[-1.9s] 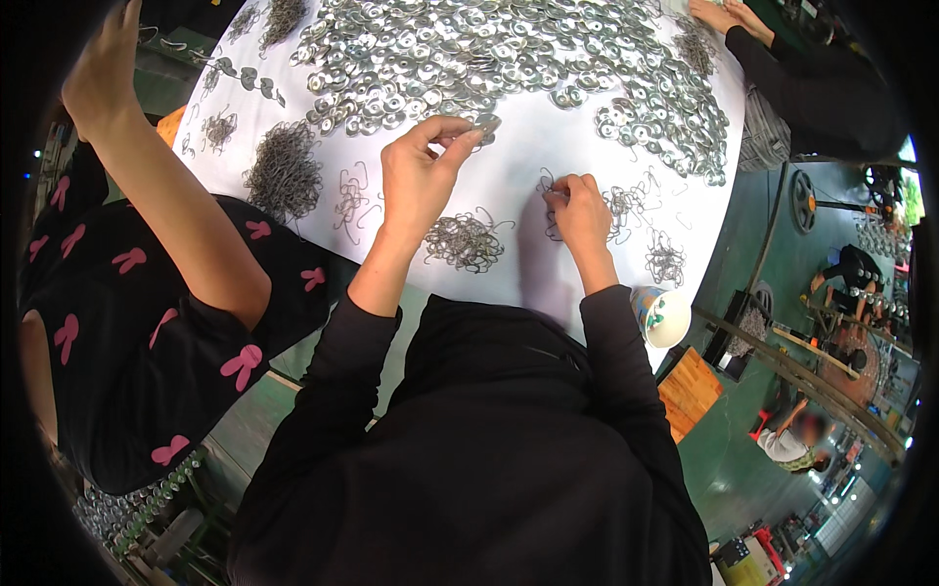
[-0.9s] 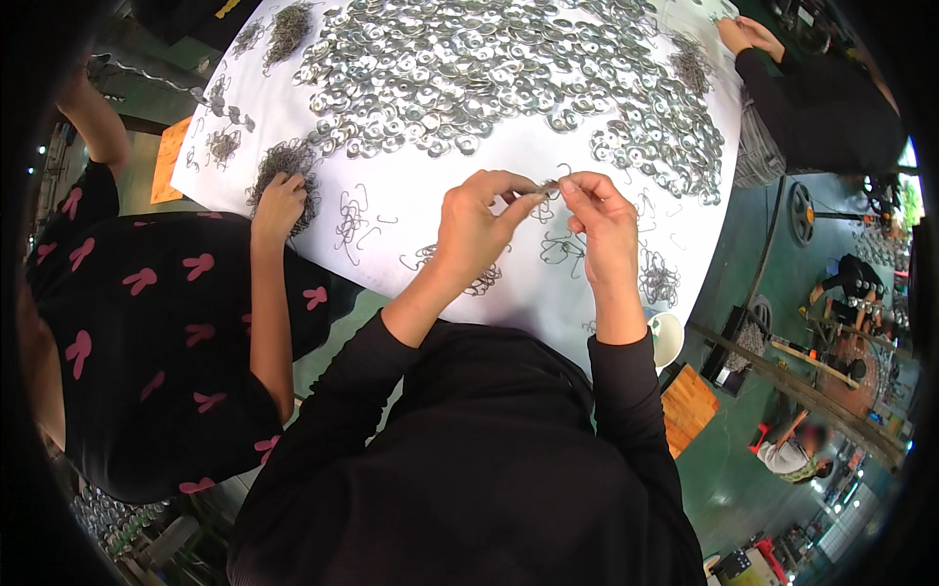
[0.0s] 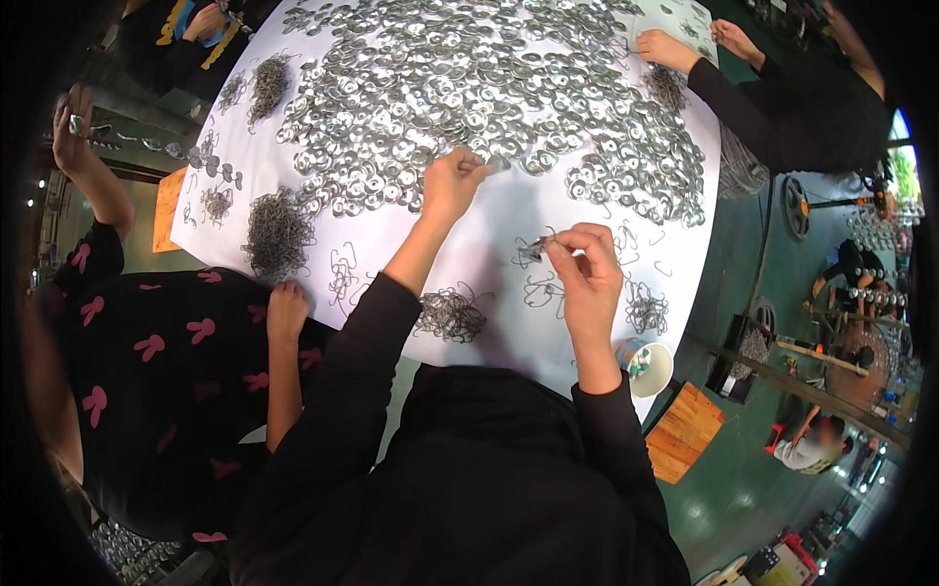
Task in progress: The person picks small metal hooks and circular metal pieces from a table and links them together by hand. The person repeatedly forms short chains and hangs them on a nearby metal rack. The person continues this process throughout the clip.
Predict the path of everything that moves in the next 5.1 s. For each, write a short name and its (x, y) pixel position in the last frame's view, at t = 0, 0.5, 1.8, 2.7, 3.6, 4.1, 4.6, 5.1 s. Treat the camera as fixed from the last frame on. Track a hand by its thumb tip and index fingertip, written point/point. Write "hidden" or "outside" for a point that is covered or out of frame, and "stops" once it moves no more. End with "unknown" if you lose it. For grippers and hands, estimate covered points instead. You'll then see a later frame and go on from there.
chain of metal discs and hooks: (534, 246) (515, 249) (466, 237) (534, 246) (550, 249) (543, 242) (510, 233) (507, 225)
round metal disc: (496, 164) (522, 218) hidden hidden hidden hidden hidden hidden
round metal disc: hidden hidden hidden hidden (558, 187) (556, 219) (523, 214) (519, 204)
small wire hook: hidden hidden (540, 279) (545, 220) (572, 225) hidden hidden hidden
left hand: (487, 170)/(478, 165) (507, 228)/(503, 219) (454, 228)/(449, 219) (522, 254)/(515, 244) (542, 189)/(542, 191) (540, 231)/(537, 225) (508, 224)/(505, 216) (503, 219)/(500, 209)
right hand: (547, 248)/(552, 244) (528, 241)/(533, 234) (543, 278)/(548, 275) (541, 239)/(547, 237) (564, 245)/(573, 241) (580, 244)/(585, 240) (566, 232)/(581, 219) (562, 282)/(568, 280)

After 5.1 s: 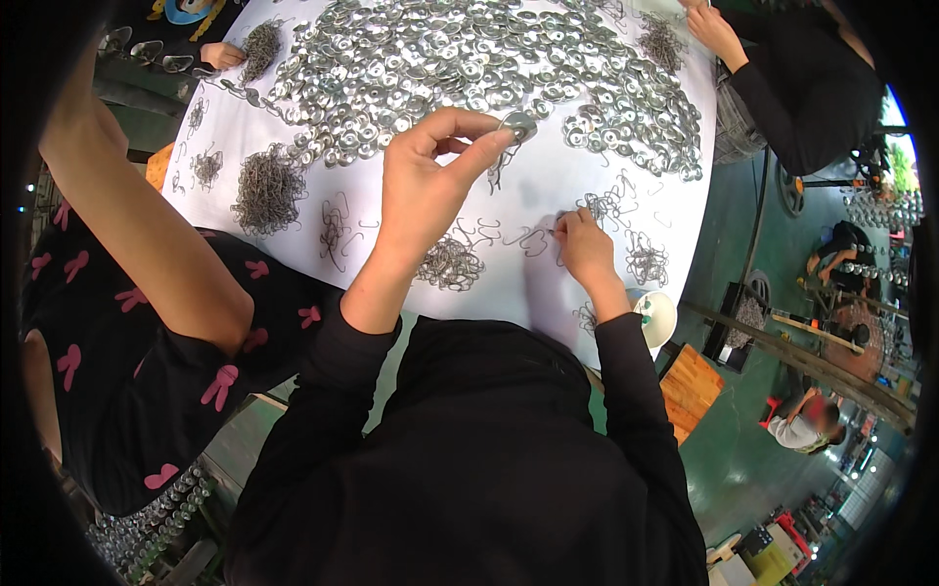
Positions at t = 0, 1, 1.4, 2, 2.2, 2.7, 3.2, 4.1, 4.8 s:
chain of metal discs and hooks: (508, 146) (498, 150) (497, 151) (501, 157) (501, 158) (491, 159) (509, 161) (532, 162) (509, 167)
round metal disc: (519, 126) (503, 125) (506, 127) (507, 135) (508, 134) (501, 136) (516, 142) hidden hidden
round metal disc: hidden hidden hidden hidden hidden hidden hidden (442, 143) (537, 114)
small wire hook: hidden hidden (538, 255) (538, 255) (533, 255) (529, 261) (546, 172) hidden hidden
left hand: (503, 139)/(500, 132) (489, 138)/(486, 131) (490, 141)/(487, 134) (491, 148)/(488, 141) (491, 147)/(488, 139) (486, 149)/(483, 141) (499, 157)/(497, 148) (449, 149)/(440, 141) (505, 126)/(504, 114)
right hand: (559, 232)/(565, 229) (532, 245)/(539, 240) (558, 216)/(557, 210) (560, 221)/(561, 217) (539, 261)/(543, 254) (536, 264)/(540, 261) (553, 180)/(552, 172) (569, 148)/(577, 135) (532, 152)/(539, 138)

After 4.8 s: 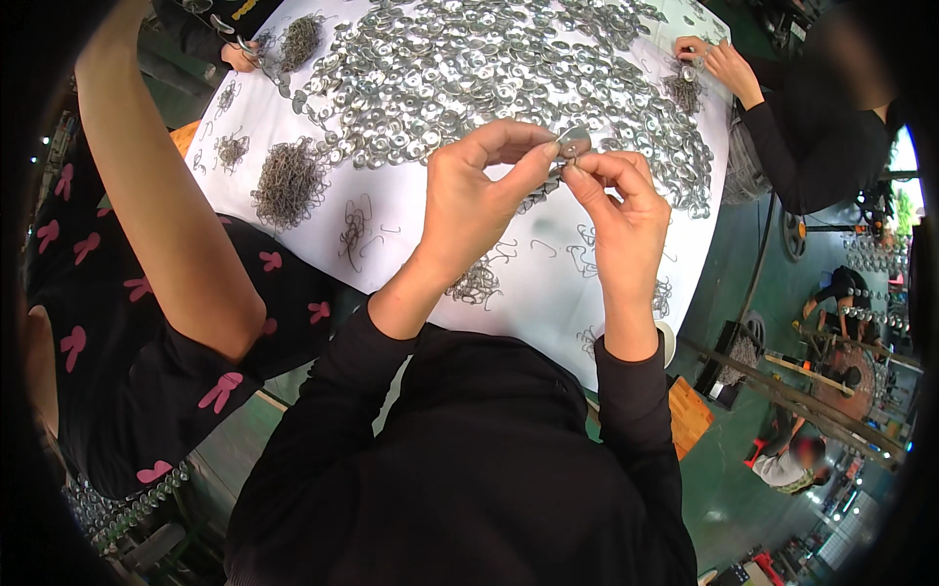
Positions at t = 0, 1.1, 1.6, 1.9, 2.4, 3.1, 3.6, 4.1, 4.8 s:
chain of metal discs and hooks: (543, 188) (520, 145) (506, 138) (514, 152) (549, 146) (621, 164) (574, 162) (560, 156) (524, 207)
round metal disc: (574, 142) (523, 105) (516, 104) (529, 116) (563, 124) hidden hidden hidden hidden
round metal disc: hidden hidden hidden hidden hidden hidden (572, 78) (589, 81) (550, 129)
small wire hook: hidden (529, 269) (530, 234) (566, 171) (579, 115) hidden hidden hidden hidden
left hand: (544, 150)/(544, 139) (498, 118)/(492, 103) (491, 122)/(486, 106) (498, 132)/(495, 117) (522, 135)/(522, 114) (505, 133)/(505, 121) (567, 72)/(574, 51) (583, 85)/(596, 45) (471, 122)/(493, 41)
right hand: (565, 176)/(573, 165) (540, 266)/(542, 263) (536, 243)/(538, 244) (581, 161)/(570, 159) (583, 119)/(583, 117) (676, 155)/(680, 147) (615, 136)/(617, 131) (587, 125)/(590, 120) (530, 259)/(525, 237)

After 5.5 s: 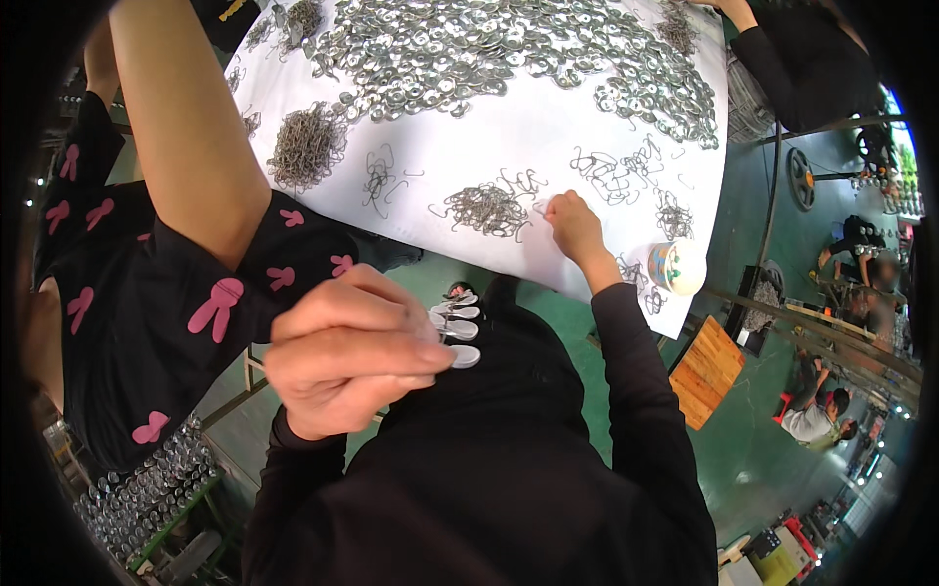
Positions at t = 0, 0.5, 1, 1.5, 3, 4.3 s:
chain of metal discs and hooks: (459, 325) (447, 323) (465, 326) (481, 306) (495, 317) (493, 301)
round metal disc: (462, 356) (452, 338) (470, 329) (485, 308) hidden hidden
round metal disc: hidden hidden hidden hidden (473, 132) (492, 314)
small wire hook: (541, 211) (555, 229) (551, 249) (513, 311) hidden hidden
left hand: (444, 375)/(439, 347) (438, 346)/(443, 333) (457, 335)/(469, 322) (477, 317)/(475, 292) (471, 136)/(465, 136) (478, 325)/(483, 311)
right hand: (550, 213)/(554, 211) (562, 223)/(561, 217) (560, 242)/(557, 239) (512, 320)/(510, 315) (493, 339)/(501, 335) (603, 206)/(623, 188)

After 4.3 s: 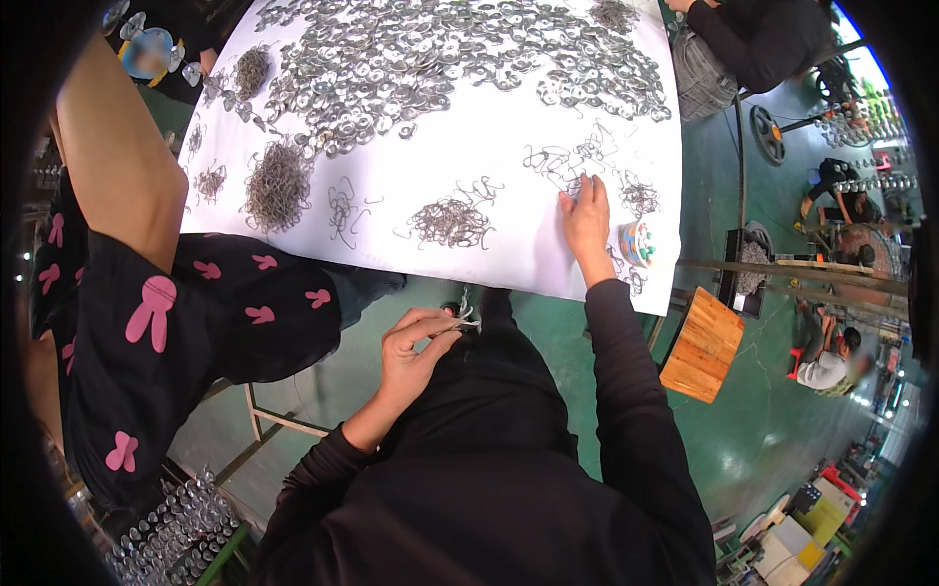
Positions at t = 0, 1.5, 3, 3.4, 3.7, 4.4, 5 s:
round metal disc: hidden hidden (393, 114) (448, 250) (458, 310) (461, 323) hidden
left hand: (455, 336)/(456, 322) (460, 331)/(458, 321) (399, 132)/(391, 126) (437, 249)/(438, 245) (447, 317)/(448, 305) (447, 334)/(448, 323) (466, 329)/(465, 317)
right hand: (563, 199)/(579, 177) (516, 275)/(511, 274) (481, 335)/(482, 328) (471, 330)/(472, 324) (461, 331)/(465, 325) (531, 219)/(545, 193) (528, 177)/(528, 161)

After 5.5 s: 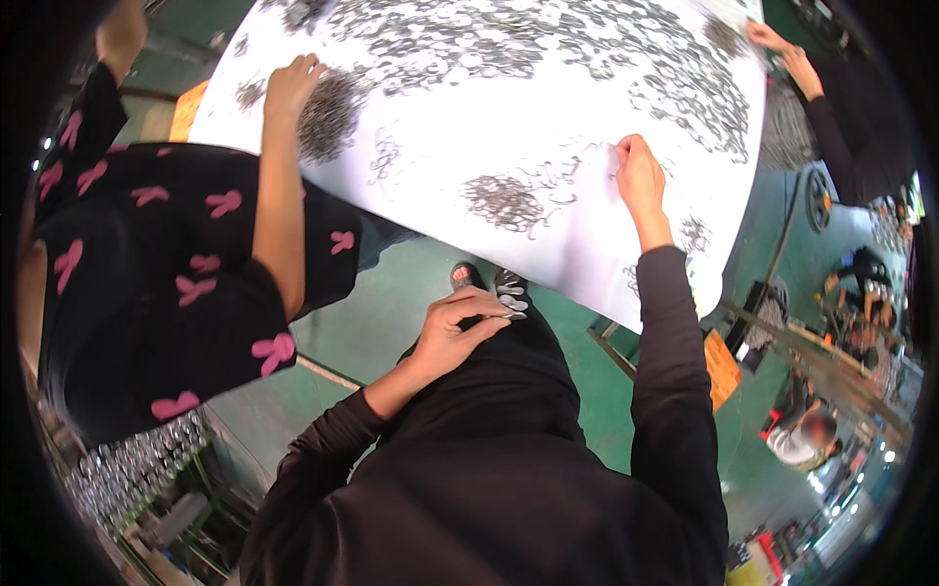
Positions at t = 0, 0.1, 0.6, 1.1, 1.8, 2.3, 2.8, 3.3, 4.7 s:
chain of metal discs and hooks: (511, 296) (505, 296) (488, 306) (490, 296) (488, 303) (496, 315) (484, 312) (499, 311) (498, 302)
small wire hook: hidden hidden hidden hidden (589, 158) (515, 322) hidden hidden hidden
left hand: (499, 322)/(504, 312) (499, 324)/(503, 314) (493, 332)/(496, 322) (495, 331)/(500, 320) (490, 326)/(494, 316) (488, 323)/(489, 314) (472, 215)/(474, 207) (457, 80)/(449, 66) (487, 324)/(488, 316)
right hand: (609, 149)/(612, 149) (560, 155)/(563, 154) (455, 147)/(454, 144) (491, 160)/(492, 156) (591, 159)/(590, 160) (516, 327)/(517, 329) (502, 338)/(505, 333) (498, 347)/(503, 340) (583, 205)/(583, 195)

